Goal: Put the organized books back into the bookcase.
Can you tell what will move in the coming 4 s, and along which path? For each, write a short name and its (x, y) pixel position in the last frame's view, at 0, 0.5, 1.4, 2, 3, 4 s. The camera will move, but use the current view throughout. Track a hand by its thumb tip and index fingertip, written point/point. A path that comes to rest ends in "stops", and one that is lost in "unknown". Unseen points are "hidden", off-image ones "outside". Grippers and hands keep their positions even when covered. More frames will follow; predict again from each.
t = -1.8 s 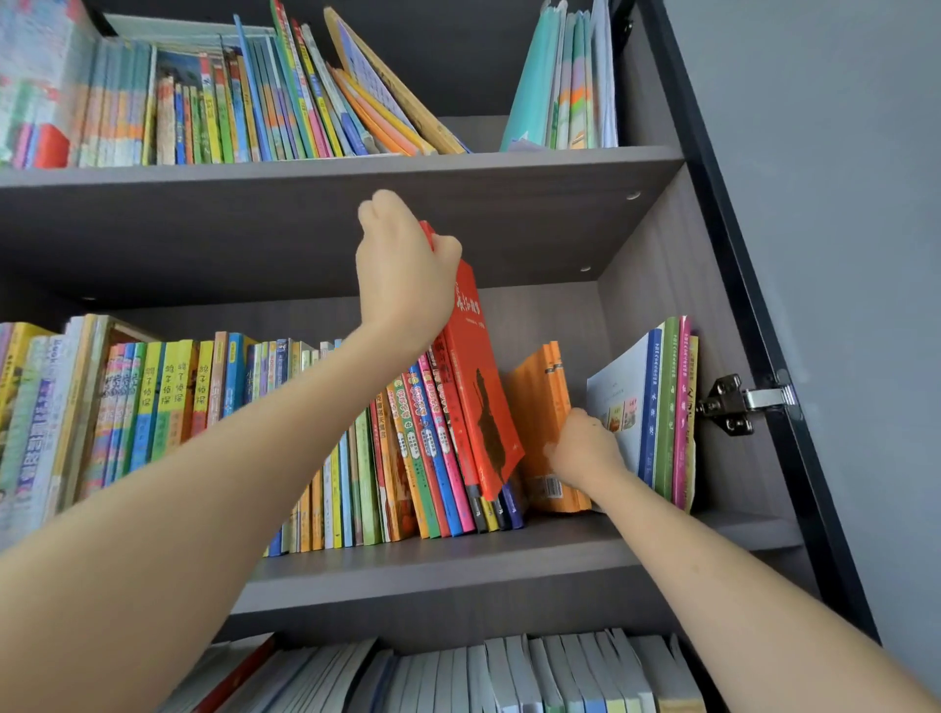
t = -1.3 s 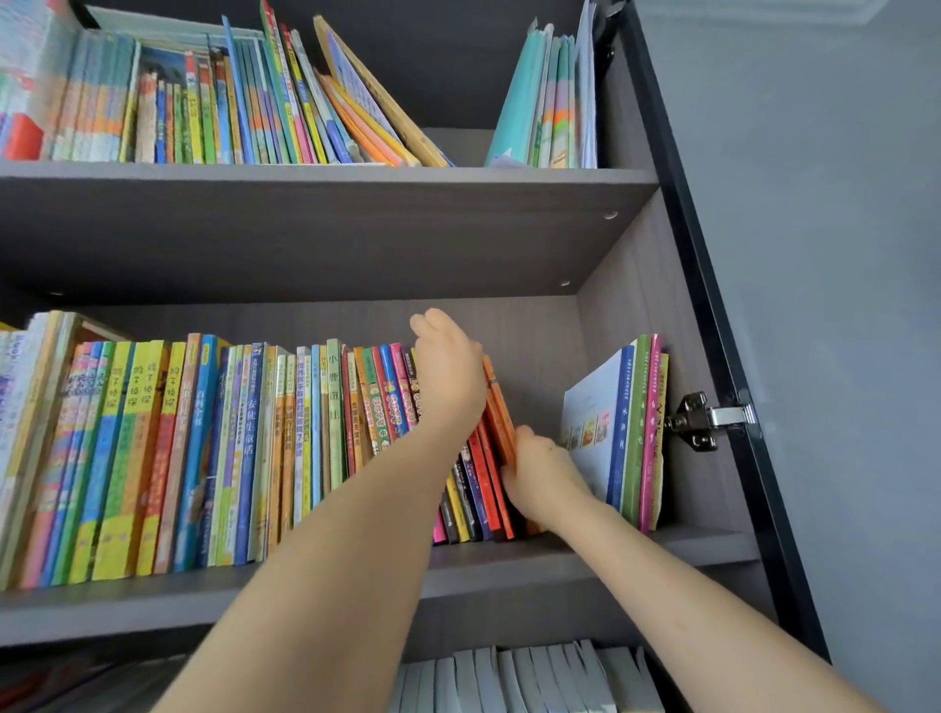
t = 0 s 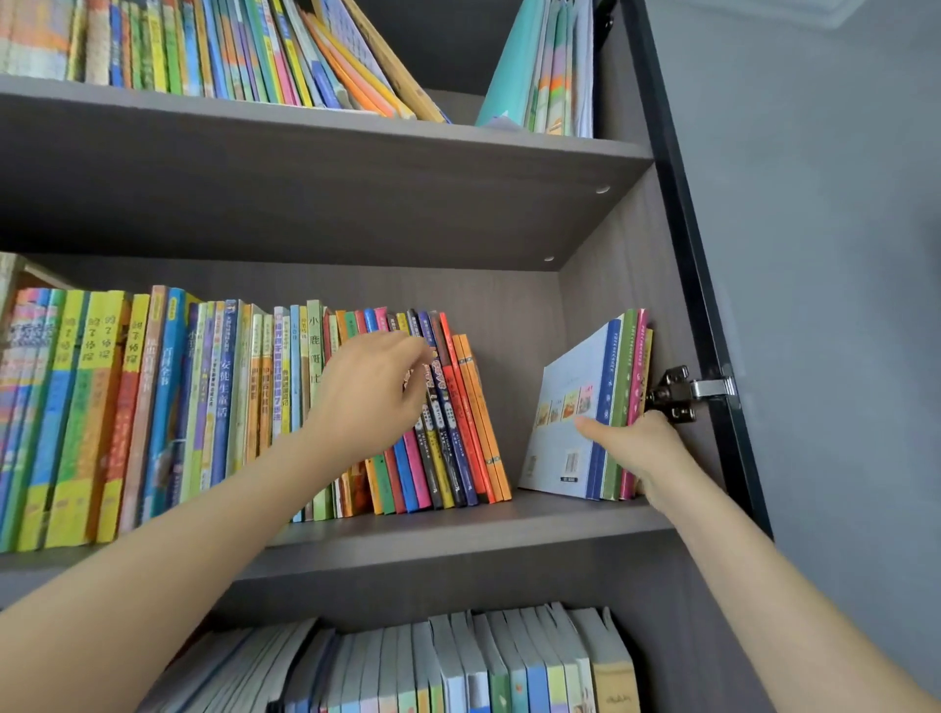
bunch of blue, green, pink and yellow books: (603, 409) (510, 398) (506, 386) hidden hidden hidden
left hand: (416, 369)/(426, 367) (375, 380)/(387, 379) (334, 415)/(342, 407) unknown
right hand: (573, 422)/(601, 427) (481, 425)/(511, 402) (493, 409)/(520, 381) unknown

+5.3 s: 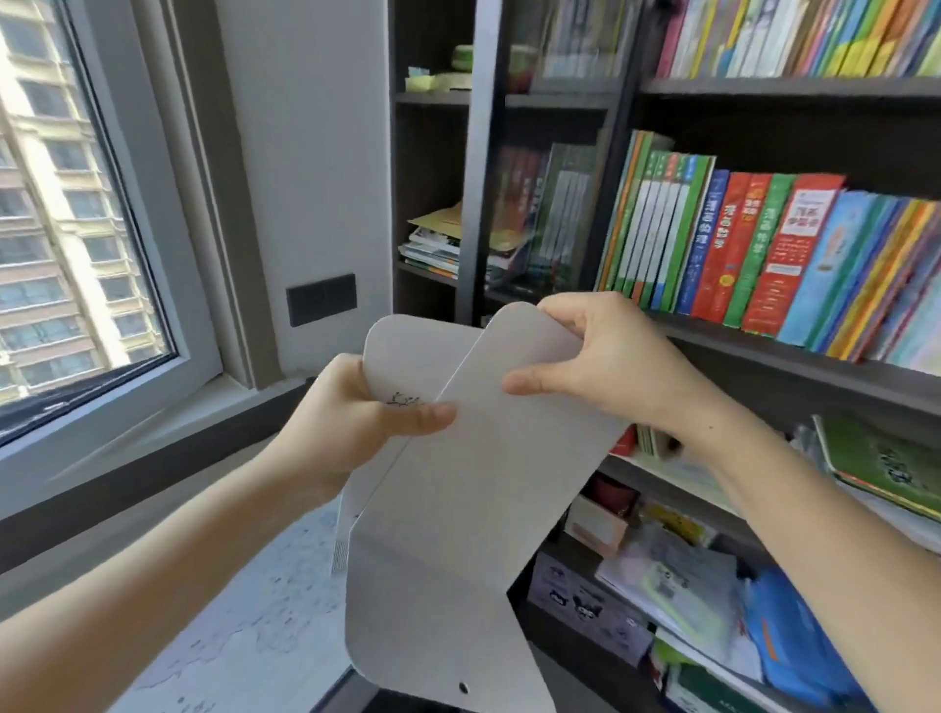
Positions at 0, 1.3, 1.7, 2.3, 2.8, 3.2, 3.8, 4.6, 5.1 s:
white metal bookend with drawing: (404, 375) outside outside outside outside outside outside outside outside
white metal bookend: (478, 478) outside outside outside outside outside hidden hidden hidden
long row of colorful books: (897, 37) (897, 37) (897, 37) (897, 37) (897, 37) (897, 37) (897, 37) (897, 37) outside
left hand: (463, 432)/(459, 401) outside outside outside outside outside outside outside/(737, 10) outside
right hand: (496, 377)/(509, 353) outside outside outside outside outside outside outside outside

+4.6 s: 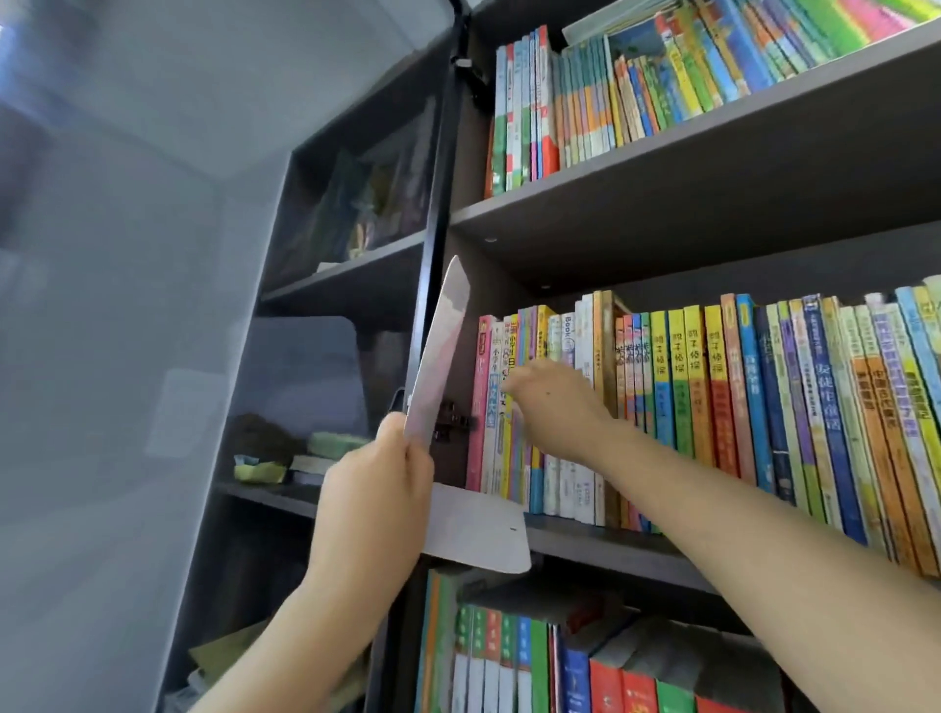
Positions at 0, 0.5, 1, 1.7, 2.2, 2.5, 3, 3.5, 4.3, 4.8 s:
white metal bookend with drawing: (434, 390) (425, 372) (423, 358) (448, 368) (452, 369) (450, 377) (451, 385) (449, 396) (451, 388) (439, 396)
long row of colorful books: (750, 397) (762, 376) (759, 375) (764, 375) (778, 382) (791, 379) (804, 383) (813, 381) (845, 390) (844, 394)
left hand: (411, 437)/(410, 462) (407, 406)/(399, 430) (406, 392)/(402, 412) (428, 401)/(420, 413) (430, 419)/(427, 431) (434, 405)/(432, 415) (431, 392)/(430, 382) (429, 414)/(416, 410) (416, 389)/(409, 385) (406, 401)/(401, 386)
right hand: (529, 397)/(512, 400) (492, 405)/(457, 400) (482, 407)/(461, 402) (482, 426)/(462, 407) (473, 422)/(483, 419) (480, 418)/(492, 420) (485, 405)/(494, 416) (504, 390)/(482, 404) (491, 482)/(480, 447) (487, 493)/(470, 490)

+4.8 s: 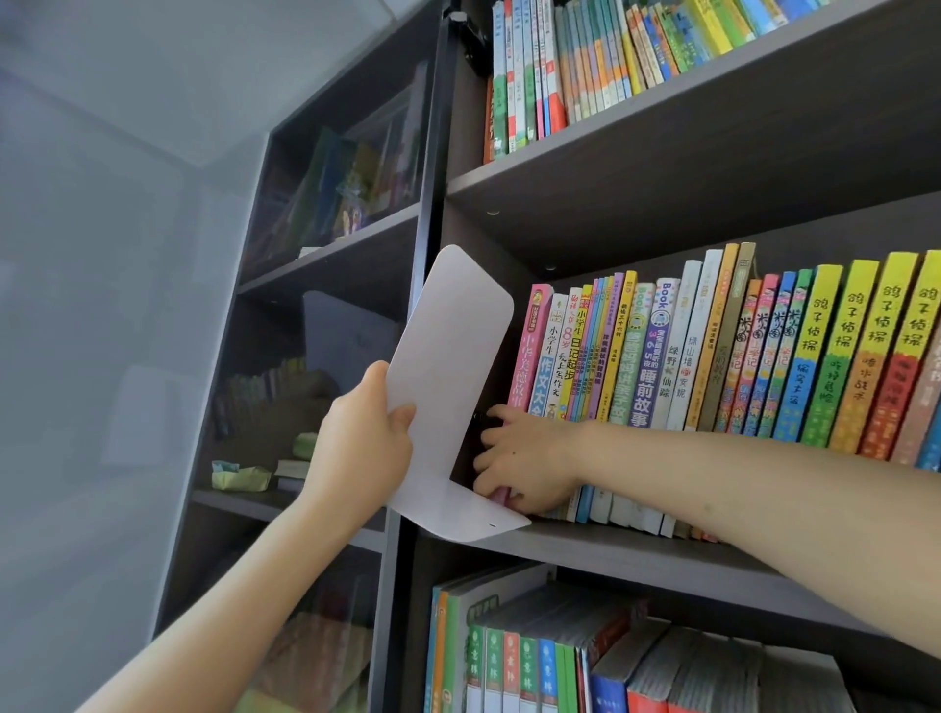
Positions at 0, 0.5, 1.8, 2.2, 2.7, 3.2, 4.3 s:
white metal bookend with drawing: (444, 385) (437, 391) (459, 395) (465, 393) (461, 398) (462, 396) (484, 379)
long row of colorful books: (882, 375) (861, 382) (870, 374) (883, 367) (911, 374) (914, 368) (920, 383)
left hand: (405, 392)/(399, 375) (404, 400)/(397, 383) (433, 409)/(419, 393) (435, 412)/(421, 389) (435, 412)/(422, 398) (435, 409)/(422, 397) (479, 428)/(466, 413)
right hand: (500, 497)/(479, 494) (500, 501)/(474, 493) (513, 479)/(511, 475) (522, 490)/(504, 498) (550, 497)/(516, 489) (574, 513)/(529, 498) (541, 409)/(515, 411)

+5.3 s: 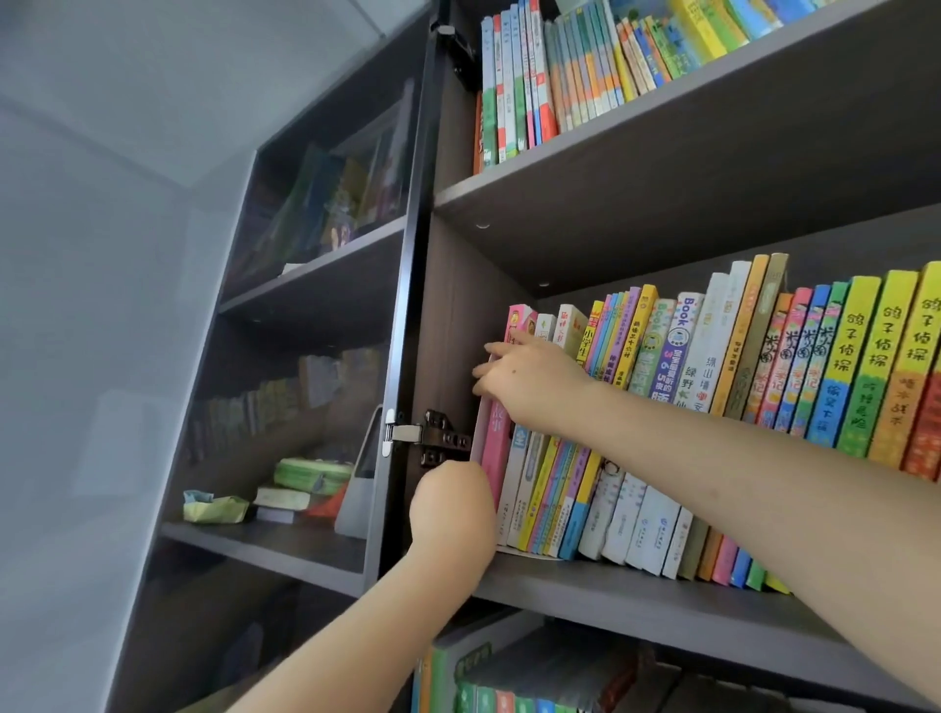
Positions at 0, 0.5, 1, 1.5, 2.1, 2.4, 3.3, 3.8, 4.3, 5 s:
white metal bookend with drawing: (479, 431) (482, 439) (486, 419) (462, 447) hidden hidden hidden hidden hidden hidden
long row of colorful books: (875, 397) (891, 416) (921, 454) (921, 413) (917, 429) (917, 429) outside outside (905, 323) (858, 347)
left hand: (457, 488)/(461, 480) (474, 504)/(472, 500) (501, 490)/(496, 496) (571, 476)/(557, 458) outside unknown
right hand: (500, 392)/(473, 383) (508, 410)/(458, 381) (602, 338)/(652, 259) (692, 378)/(664, 330) unknown

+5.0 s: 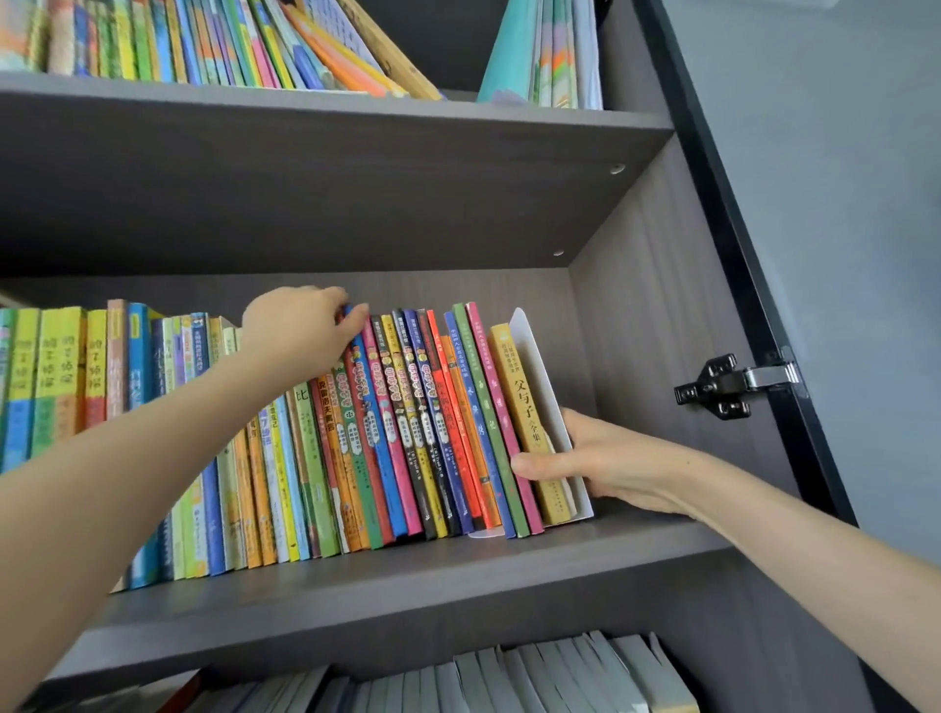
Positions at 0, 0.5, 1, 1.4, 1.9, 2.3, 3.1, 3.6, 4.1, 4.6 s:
bunch of blue, green, pink and yellow books: (506, 419) (488, 423) (480, 421) (462, 427) (481, 428) (484, 417) (525, 426) (511, 450) (528, 447) (528, 447)
white metal bookend: (548, 412) (488, 325) (493, 317) (473, 321) (492, 323) (496, 317) (535, 395) (509, 324) (528, 435) (550, 426)
long row of colorful books: (147, 375) (132, 429) stops
left hand: (375, 304)/(343, 303) (397, 342)/(377, 288) (204, 440)/(201, 363) (73, 425)/(20, 346) (125, 399)/(81, 329) (434, 421)/(424, 347) (539, 389)/(511, 273) (530, 478)/(532, 335) (537, 495)/(544, 391) (523, 487)/(527, 388)
right hand: (506, 470)/(485, 422) (498, 475)/(470, 406) (495, 488)/(482, 416) (457, 488)/(463, 421) (457, 488)/(464, 420) (458, 477)/(467, 406) (511, 445)/(488, 427) (523, 389)/(492, 421) (513, 399)/(482, 443) (558, 361)/(540, 376)

